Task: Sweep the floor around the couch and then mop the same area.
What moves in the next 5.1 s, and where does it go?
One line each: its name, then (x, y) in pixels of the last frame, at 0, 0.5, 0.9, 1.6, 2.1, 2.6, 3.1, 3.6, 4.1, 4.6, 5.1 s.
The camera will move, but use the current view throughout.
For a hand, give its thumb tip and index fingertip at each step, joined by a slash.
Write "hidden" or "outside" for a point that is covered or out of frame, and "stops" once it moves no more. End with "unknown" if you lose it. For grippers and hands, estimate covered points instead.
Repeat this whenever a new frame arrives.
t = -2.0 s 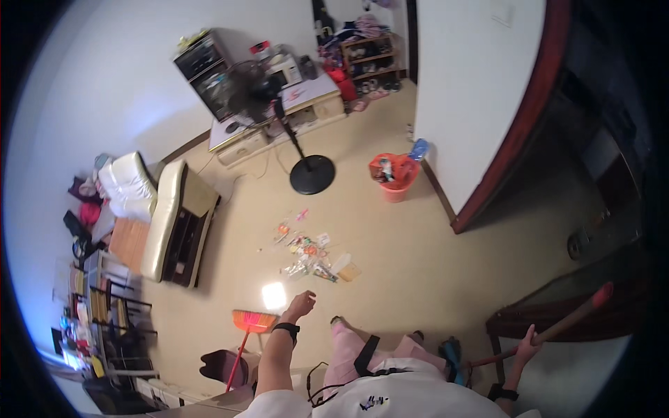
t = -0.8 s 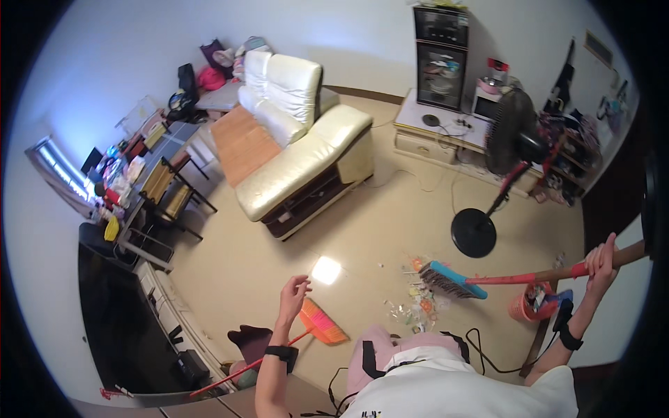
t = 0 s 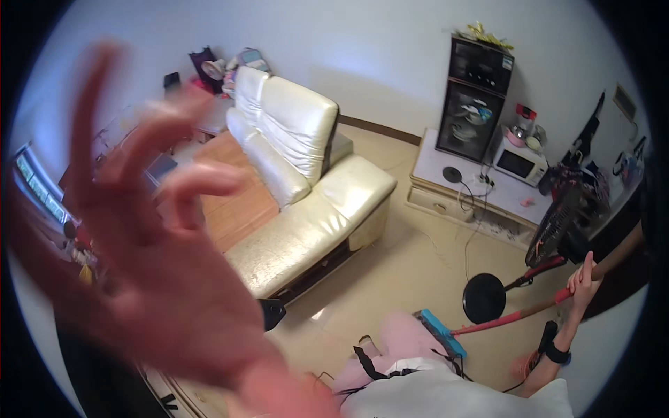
string mop with blue head and red wooden handle: (517, 316) (496, 260) (469, 186) (414, 127) (402, 113) (389, 95) (370, 81) (351, 68) (329, 59) (316, 73) (330, 106)
right hand: (592, 254)/(585, 278) (547, 208)/(545, 208) (508, 162)/(505, 172) (422, 84)/(421, 89) (415, 81)/(422, 86) (404, 67)/(409, 69) (385, 46)/(388, 55) (367, 34)/(367, 42) (343, 26)/(345, 37) (327, 49)/(326, 57) (371, 77)/(372, 84)

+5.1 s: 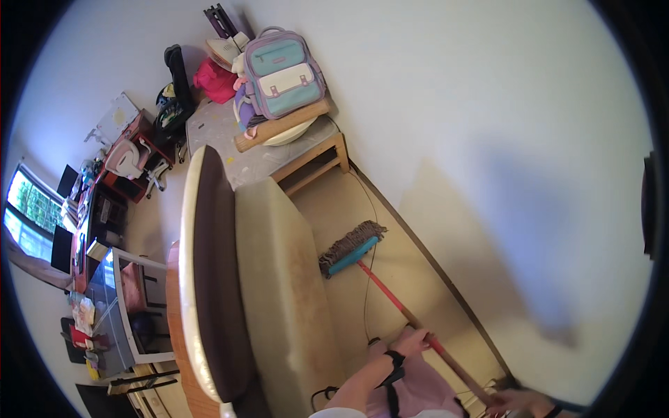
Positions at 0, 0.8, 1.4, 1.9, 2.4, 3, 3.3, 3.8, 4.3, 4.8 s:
string mop with blue head and red wooden handle: (411, 318) (393, 270) (345, 226) (390, 285) (416, 311) (381, 259) (369, 254) (390, 276) (433, 290) (432, 272)
left hand: (428, 330)/(428, 331) (417, 291)/(412, 295) (357, 237)/(351, 243) (413, 310)/(411, 319) (448, 343)/(449, 350) (398, 272)/(400, 277) (382, 268)/(380, 272) (402, 288)/(400, 290) (443, 300)/(442, 300) (423, 270)/(421, 272)
right hand: (491, 413)/(486, 403) (470, 371)/(471, 358) (393, 295)/(395, 285) (451, 377)/(456, 372) (500, 411)/(496, 412) (452, 345)/(458, 340) (431, 343)/(437, 335) (459, 381)/(464, 369) (540, 377)/(539, 359) (550, 320)/(547, 303)

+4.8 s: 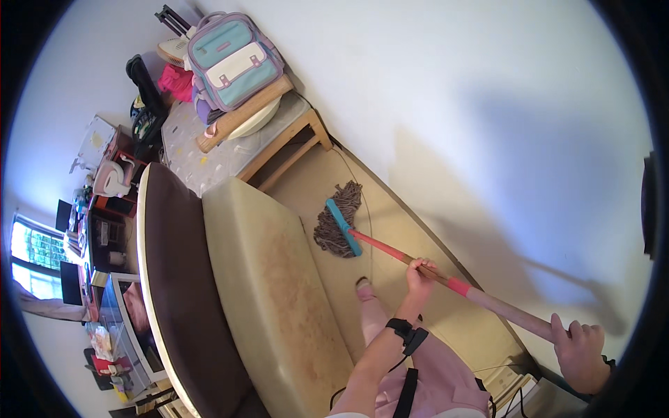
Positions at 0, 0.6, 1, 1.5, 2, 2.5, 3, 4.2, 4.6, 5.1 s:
string mop with blue head and red wooden handle: (426, 271) (426, 257) (383, 217) (345, 206) (350, 218) (400, 262) (433, 326) (398, 283) (423, 331) (449, 399)
left hand: (421, 260)/(419, 262) (442, 261)/(446, 263) (397, 226)/(399, 231) (345, 214)/(336, 213) (359, 231)/(353, 233) (403, 261)/(402, 264) (456, 341)/(454, 347) (405, 279)/(405, 283) (423, 321)/(424, 325) (449, 373)/(450, 372)
right hand: (565, 341)/(564, 320) (565, 344)/(564, 326) (493, 307)/(494, 281) (399, 266)/(403, 255) (407, 284)/(411, 273) (473, 365)/(477, 349) outside/(528, 404) (483, 393)/(491, 374) outside/(517, 407) unknown

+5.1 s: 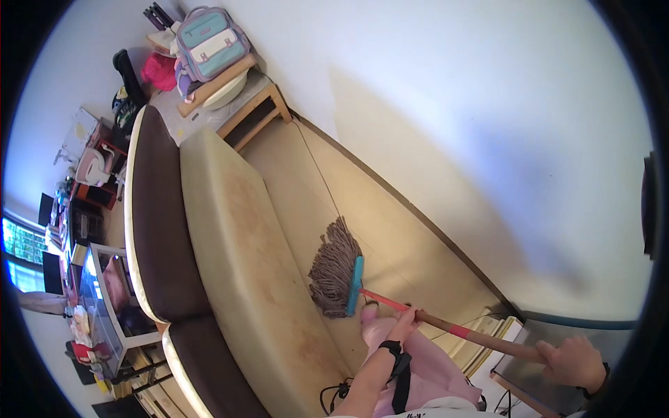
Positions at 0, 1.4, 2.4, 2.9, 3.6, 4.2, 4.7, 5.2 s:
string mop with blue head and red wooden handle: (418, 315) (457, 301) (426, 284) (376, 206) (411, 255) (490, 364) (540, 357) (508, 326)
left hand: (417, 305)/(418, 306) (448, 297)/(448, 301) (425, 287)/(424, 287) (370, 213)/(372, 214) (382, 241)/(387, 248) (470, 353)/(471, 359) (521, 351)/(520, 357) (486, 327)/(486, 330)
right hand: (548, 370)/(549, 354) (537, 397)/(542, 387) (507, 363)/(508, 353) (441, 273)/(444, 256) (478, 350)/(486, 331) outside unknown

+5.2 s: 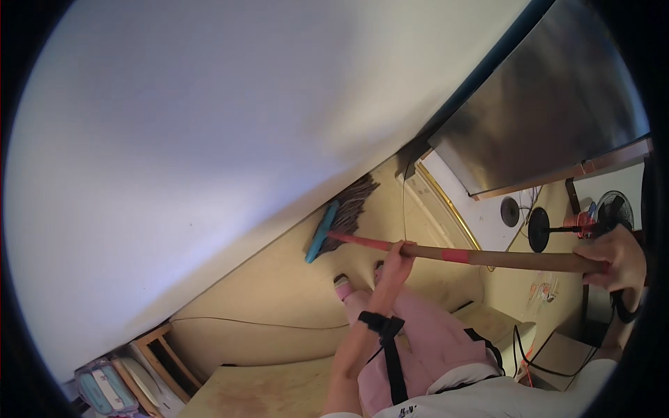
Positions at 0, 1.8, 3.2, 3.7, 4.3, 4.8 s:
string mop with blue head and red wooden handle: (406, 249) (488, 161) (301, 314) (396, 244) (424, 177) (424, 205)
left hand: (402, 241)/(406, 242) (469, 148)/(472, 148) (293, 304)/(296, 302) (382, 244)/(387, 242) (431, 170)/(434, 168) (408, 205)/(412, 205)

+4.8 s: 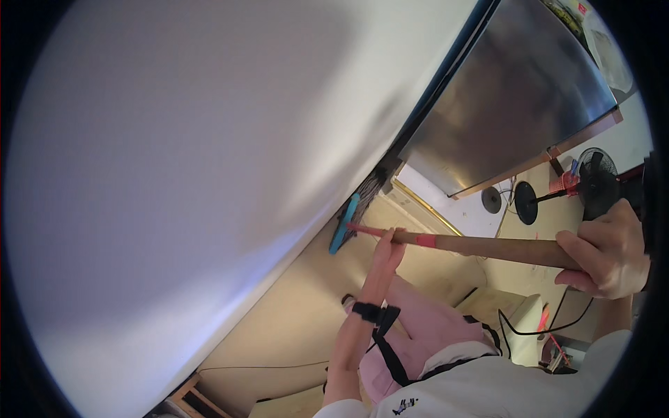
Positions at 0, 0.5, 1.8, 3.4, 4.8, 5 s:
string mop with blue head and red wooden handle: (401, 237) (330, 332) (463, 192) (347, 365) (466, 315) (463, 327)
left hand: (391, 229)/(395, 227) (322, 318)/(324, 317) (440, 183)/(442, 182) (336, 360)/(336, 358) (446, 301)/(447, 304) (446, 312)/(447, 314)
right hand: (568, 283)/(570, 236) (477, 338)/(475, 315) (586, 300)/(595, 267) unknown

